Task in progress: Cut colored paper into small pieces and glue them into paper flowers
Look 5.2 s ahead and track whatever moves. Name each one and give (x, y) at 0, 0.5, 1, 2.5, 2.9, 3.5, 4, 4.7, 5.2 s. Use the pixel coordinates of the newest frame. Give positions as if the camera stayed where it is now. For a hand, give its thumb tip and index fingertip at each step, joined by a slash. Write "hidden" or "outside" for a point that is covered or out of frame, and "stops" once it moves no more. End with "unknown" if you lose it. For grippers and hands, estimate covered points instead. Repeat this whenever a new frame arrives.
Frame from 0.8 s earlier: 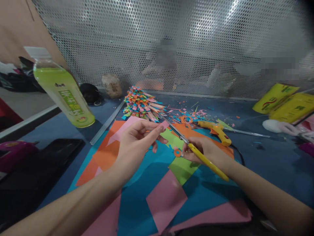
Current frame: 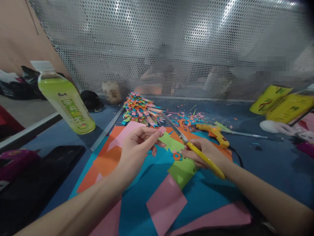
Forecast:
yellow-handled scissors: (190, 146) (196, 137) (194, 144) (192, 153) (192, 152) (191, 152) (191, 151) (194, 137) (190, 139)
small pink paper piece: (162, 130) (164, 134) (176, 149) (163, 132) (163, 133) (163, 133) (163, 133) (155, 130) (154, 130)
left hand: (163, 131)/(159, 134) (163, 135)/(164, 130) (179, 149)/(179, 144) (162, 134)/(155, 127) (162, 134)/(155, 128) (163, 133)/(155, 129) (163, 133)/(156, 129) (159, 129)/(152, 128) (160, 130)/(154, 127)
right hand: (177, 153)/(187, 155) (180, 144)/(184, 142) (177, 153)/(180, 146) (179, 164)/(184, 160) (178, 165)/(183, 160) (178, 166)/(183, 163) (178, 165)/(187, 163) (189, 136)/(198, 140) (181, 143)/(188, 143)

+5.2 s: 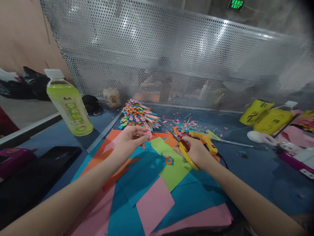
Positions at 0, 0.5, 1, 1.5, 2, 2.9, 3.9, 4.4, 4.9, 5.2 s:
yellow-handled scissors: (182, 146) (180, 157) (181, 159) stops
small pink paper piece: (149, 135) (155, 136) (156, 137) (156, 138) (155, 139) (156, 139) (154, 139) (156, 140) (155, 138) (154, 138)
left hand: (154, 135)/(149, 133) (157, 137)/(151, 134) (157, 140)/(151, 136) (158, 141)/(152, 139) (158, 141)/(151, 140) (158, 140)/(151, 138) (156, 139)/(149, 136) (158, 140)/(151, 138) (156, 138)/(149, 136) (154, 138)/(149, 135)
right hand: (173, 149)/(180, 149) (168, 161)/(174, 160) (168, 165)/(173, 163) (172, 159)/(173, 164) (169, 167)/(172, 167) (169, 169)/(176, 169) stops

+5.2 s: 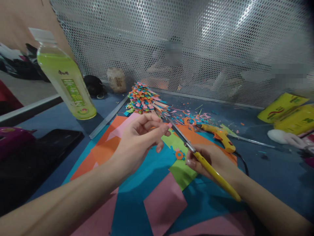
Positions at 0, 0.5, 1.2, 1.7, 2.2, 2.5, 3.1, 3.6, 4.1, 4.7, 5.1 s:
yellow-handled scissors: (197, 155) (197, 155) (197, 155) (196, 155) (196, 155) (196, 156) (197, 156) (197, 156) (197, 156) (195, 155) (199, 144)
small pink paper piece: (168, 127) (167, 125) (166, 122) (167, 122) (167, 122) (167, 122) (166, 123) (166, 123) (165, 123) (166, 126) (162, 125)
left hand: (168, 127)/(161, 123) (166, 124)/(157, 120) (167, 122)/(159, 117) (167, 123)/(158, 117) (168, 123)/(158, 118) (168, 123)/(157, 117) (168, 123)/(158, 118) (166, 123)/(159, 118) (167, 123)/(157, 119) stops
right hand: (181, 166)/(191, 165) (181, 167)/(192, 166) (181, 166)/(191, 166) (181, 164)/(189, 165) (181, 166)/(191, 166) (181, 166)/(192, 166) (182, 166)/(194, 167) (183, 166)/(194, 168) (182, 165)/(196, 168) (182, 163)/(197, 167) (184, 148)/(197, 157)

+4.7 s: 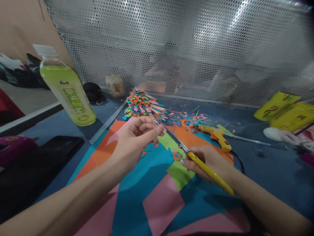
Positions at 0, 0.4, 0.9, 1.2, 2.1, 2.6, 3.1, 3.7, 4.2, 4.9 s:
yellow-handled scissors: (191, 155) (194, 145) (198, 136) (201, 130) (200, 128) (199, 127) (197, 125) (197, 126) stops
small pink paper piece: (161, 129) (158, 129) (175, 113) hidden hidden hidden hidden hidden hidden hidden
left hand: (164, 128)/(154, 126) (162, 129)/(153, 125) (176, 115)/(176, 117) (162, 135)/(152, 131) (158, 131)/(151, 134) (160, 132)/(154, 134) (160, 129)/(153, 133) (164, 127)/(155, 128) unknown
right hand: (178, 164)/(193, 167) (180, 149)/(193, 157) unknown

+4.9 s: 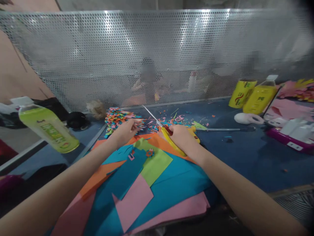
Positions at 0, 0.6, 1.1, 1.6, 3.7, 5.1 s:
yellow-handled scissors: (164, 132) (158, 142) (157, 148) (154, 149) (156, 161) hidden
small U-shaped pink paper piece: (131, 157) (131, 157) (133, 163) (140, 155) (117, 142) (121, 143)
left hand: (140, 130)/(139, 126) (130, 161)/(132, 152) (134, 165)/(139, 156) (137, 156)/(139, 150) (116, 144)/(103, 148) (119, 145)/(107, 150)
right hand: (162, 134)/(167, 138) (154, 144)/(162, 146) (148, 152)/(156, 149) (143, 158)/(148, 152) (143, 167)/(148, 166) unknown

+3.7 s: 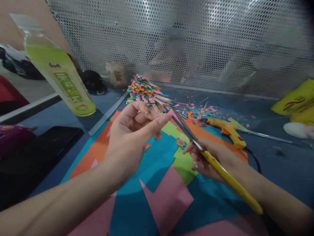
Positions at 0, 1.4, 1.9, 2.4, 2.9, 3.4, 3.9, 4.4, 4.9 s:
left hand: (168, 117)/(148, 119) (170, 120)/(151, 123) (168, 120)/(151, 122) (168, 120)/(151, 122) (168, 119)/(153, 122) (169, 119)/(154, 122) (171, 119)/(155, 120) (170, 118)/(160, 111) (170, 121)/(160, 113)

